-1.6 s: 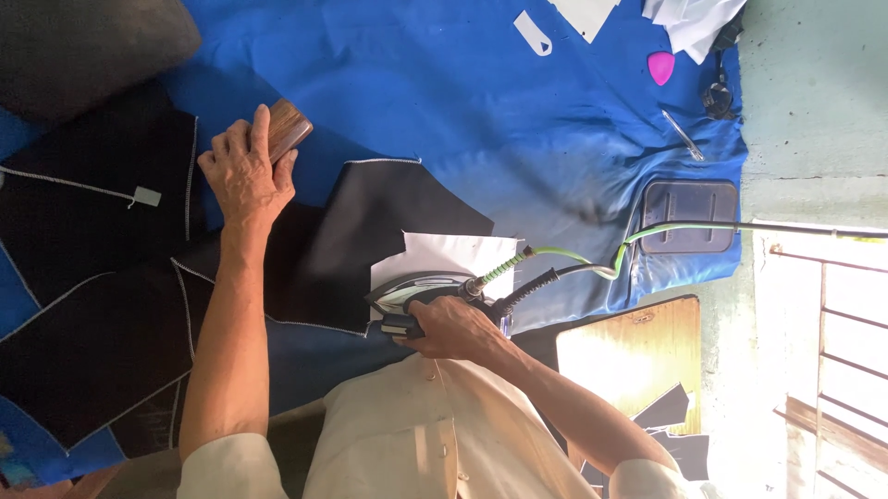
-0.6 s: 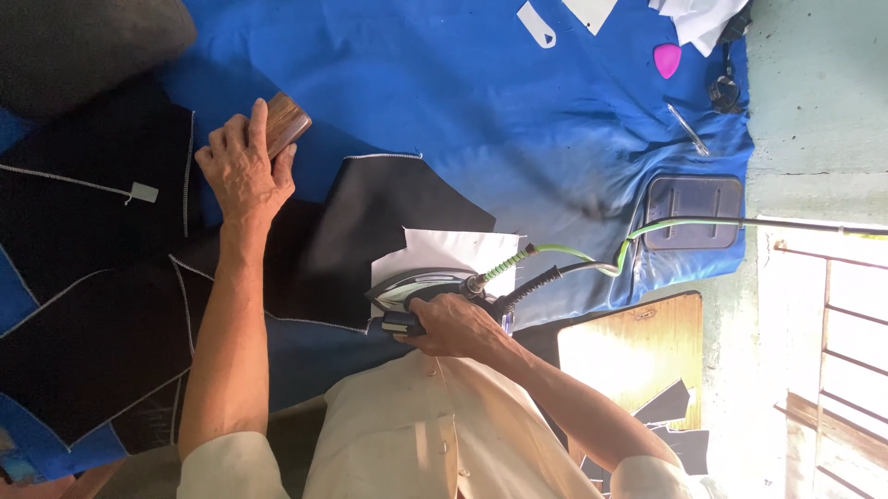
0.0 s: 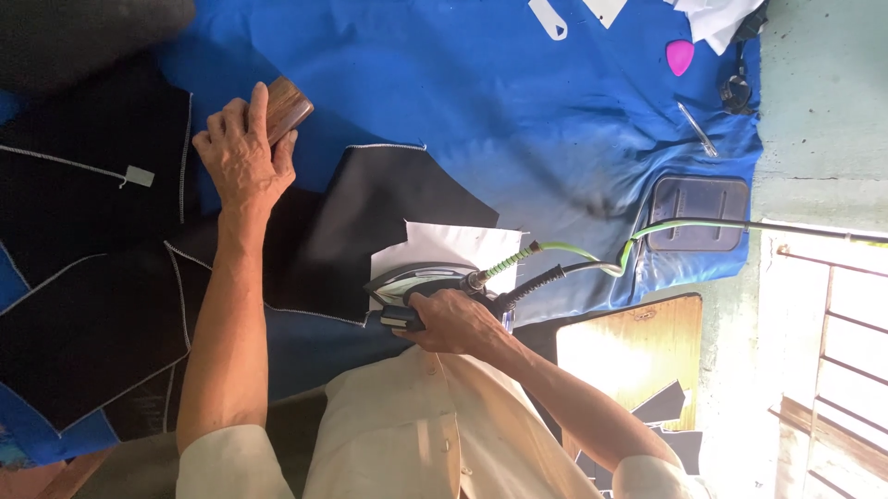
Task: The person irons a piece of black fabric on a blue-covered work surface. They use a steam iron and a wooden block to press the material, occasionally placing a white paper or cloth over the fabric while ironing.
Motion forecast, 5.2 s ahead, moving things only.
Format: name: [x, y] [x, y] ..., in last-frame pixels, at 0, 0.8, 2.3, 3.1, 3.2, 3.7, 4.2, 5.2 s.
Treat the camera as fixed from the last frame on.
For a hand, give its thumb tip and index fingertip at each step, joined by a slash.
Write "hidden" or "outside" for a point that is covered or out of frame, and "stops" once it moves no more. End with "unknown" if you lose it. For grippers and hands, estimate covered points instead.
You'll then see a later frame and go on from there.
steam iron: [427, 292] [428, 291] [499, 280] [483, 300] [483, 301] [488, 303] [497, 305] [700, 217]
wooden block: [275, 115] [275, 114] [390, 279] [371, 272] [371, 273] [370, 271] [372, 270] [514, 188]
left hand: [292, 136]/[258, 87] [292, 136]/[259, 86] [422, 298]/[425, 267] [404, 277]/[394, 246] [405, 277]/[394, 246] [406, 276]/[393, 246] [408, 277]/[393, 244] [507, 205]/[532, 181]
right hand: [398, 333]/[423, 319] [398, 333]/[421, 319] [478, 310]/[503, 299] [464, 347]/[490, 330] [464, 347]/[490, 331] [473, 353]/[502, 337] [482, 356]/[507, 340] [751, 159]/[727, 196]

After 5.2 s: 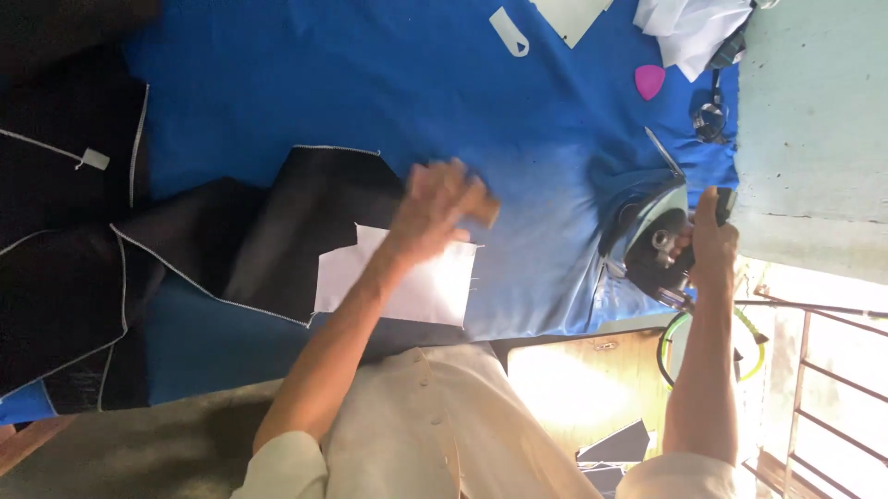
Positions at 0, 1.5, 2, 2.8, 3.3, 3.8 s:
steam iron: [663, 245] [638, 234] stops
wooden block: [466, 198] [466, 95] stops
black fabric piece with white pocket lining: [294, 238] [313, 259] [197, 395] [26, 182] outside outside
stack of black fabric pieces: [67, 222] [67, 222] [67, 222] [67, 222] outside outside
dark pressing cushion: [67, 30] [67, 30] [67, 30] [67, 30] [67, 30] outside
left hand: [454, 214]/[475, 191] [294, 225]/[281, 232] unknown
right hand: [709, 187]/[687, 225] [394, 293]/[407, 303] [234, 366]/[223, 369] [118, 117]/[162, 140] outside [108, 53]/outside

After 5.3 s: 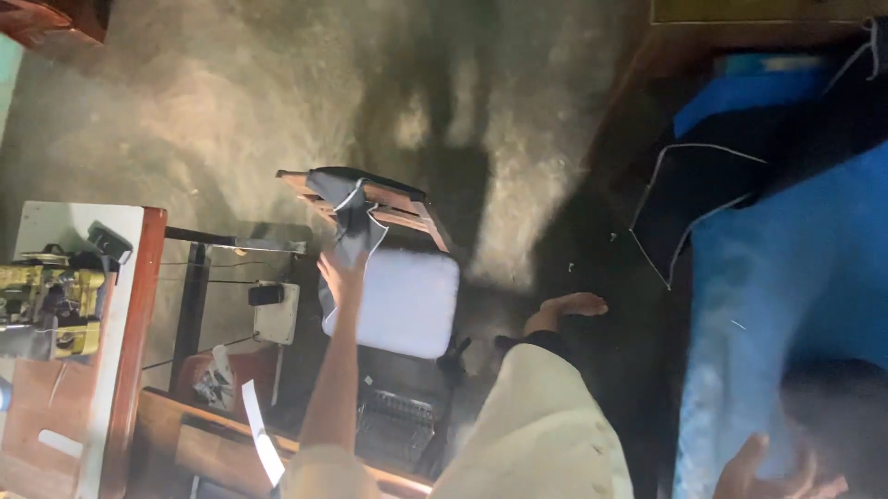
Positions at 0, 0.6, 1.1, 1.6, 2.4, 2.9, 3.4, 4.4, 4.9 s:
dark pressing cushion: [839, 423] [839, 423] [839, 423] [839, 423] [768, 464] outside stops
black fabric panel with white stitched edges: [350, 215] [379, 226] [607, 230] outside [876, 166] outside outside outside outside
left hand: [366, 252]/[334, 247] [347, 191]/[355, 189] [535, 156]/[564, 131] [702, 239]/[695, 235] [856, 106]/[864, 105] unknown

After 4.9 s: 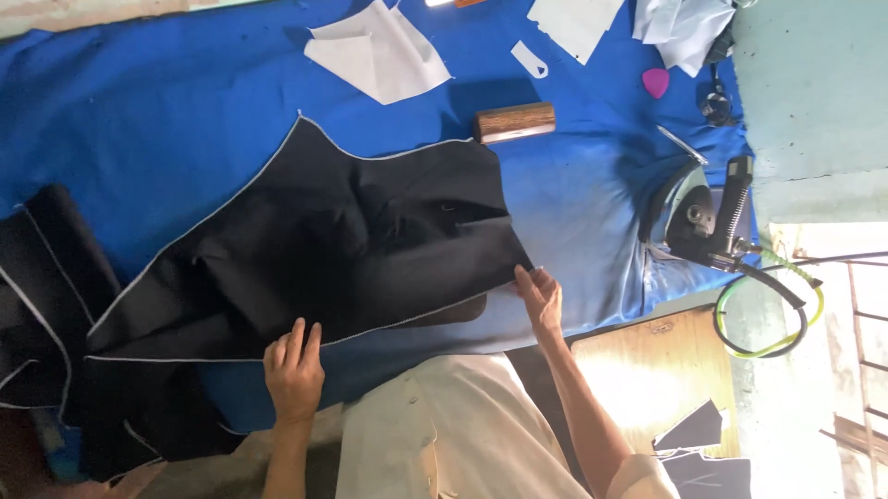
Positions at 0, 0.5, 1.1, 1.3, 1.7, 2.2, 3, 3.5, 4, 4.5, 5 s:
steam iron: [701, 216] [701, 216] [654, 237] [497, 279] [399, 270] [386, 271] [387, 277] [405, 294] [519, 350] [591, 283] [589, 273]
black fabric panel with white stitched edges: [333, 243] [337, 255] [338, 257] [331, 255] [322, 256] [312, 259] [316, 257] [317, 260] [325, 259] [324, 262] [338, 242]
left hand: [302, 339]/[315, 327] [305, 369]/[289, 353] [297, 343]/[311, 357] [298, 338]/[317, 353] [300, 336]/[323, 357] [299, 335]/[323, 357] [298, 337]/[323, 357] [297, 336]/[317, 356] [284, 353]/[290, 363] [261, 244]/[200, 210] [256, 209]/[234, 203]
right hand: [518, 269]/[523, 294] [679, 219]/[753, 216] [659, 205]/[653, 250] [501, 285]/[508, 277] [350, 249]/[398, 271] [332, 249]/[372, 261] [335, 267]/[384, 285] [359, 298]/[402, 310] [528, 332]/[527, 329] [579, 250]/[625, 262] [470, 218]/[482, 208]

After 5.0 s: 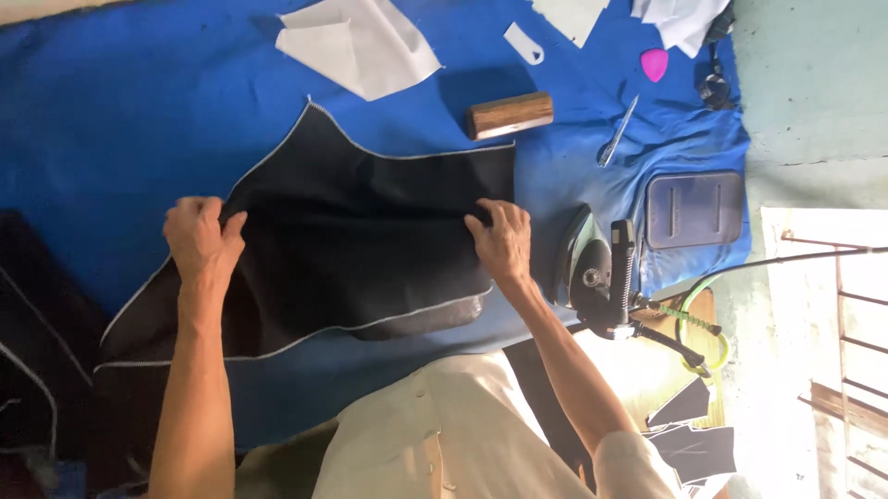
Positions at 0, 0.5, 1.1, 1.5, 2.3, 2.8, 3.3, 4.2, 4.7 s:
steam iron: [597, 273] [593, 265] [481, 284] [386, 266] [396, 294] hidden hidden [395, 276] [406, 314]
black fabric panel with white stitched edges: [333, 243] [325, 220] [325, 220] [325, 220] [325, 220] [325, 220] [325, 220] [313, 236] [301, 253]
clear pen: [619, 130] [619, 130] [619, 130] [619, 130] [619, 130] [600, 133] [608, 12] stops
left hand: [243, 213]/[218, 209] [330, 326]/[311, 308] [341, 341]/[327, 325] [321, 344]/[306, 330] [463, 169]/[480, 163] [585, 123]/[587, 126] [477, 79]/[488, 64] [283, 355]/[280, 343] [288, 361]/[287, 350]
right hand: [473, 218]/[486, 207] [628, 244]/[616, 267] [461, 305]/[488, 291] [333, 256]/[378, 256] [346, 313]/[386, 306] unknown

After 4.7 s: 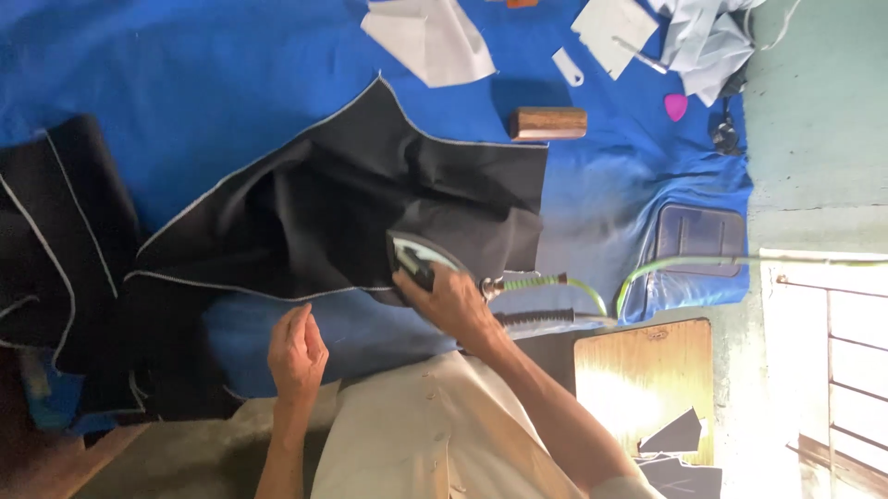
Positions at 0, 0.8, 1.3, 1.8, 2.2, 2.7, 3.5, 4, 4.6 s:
steam iron: [436, 280] [581, 351] [448, 265] [418, 260] [440, 237] [422, 272] [481, 245] [445, 272] [574, 357]
black fabric panel with white stitched edges: [350, 205] [378, 252] [367, 243] [367, 243] [367, 243] [367, 243] [367, 243] [367, 243] [370, 257]
left hand: [306, 318]/[308, 307] [489, 348]/[503, 327] [342, 282]/[332, 258] [329, 295]/[319, 274] [354, 307]/[339, 286] [351, 306]/[342, 292] [342, 312]/[339, 296] [328, 292]/[328, 277] [478, 339]/[492, 307]
right hand: [395, 279]/[429, 283] [576, 349]/[584, 346] [414, 254]/[445, 272] [376, 250]/[409, 265] [423, 192]/[447, 225] [375, 277]/[416, 287] [475, 191]/[486, 231] [408, 264]/[434, 283] [559, 343]/[571, 366]

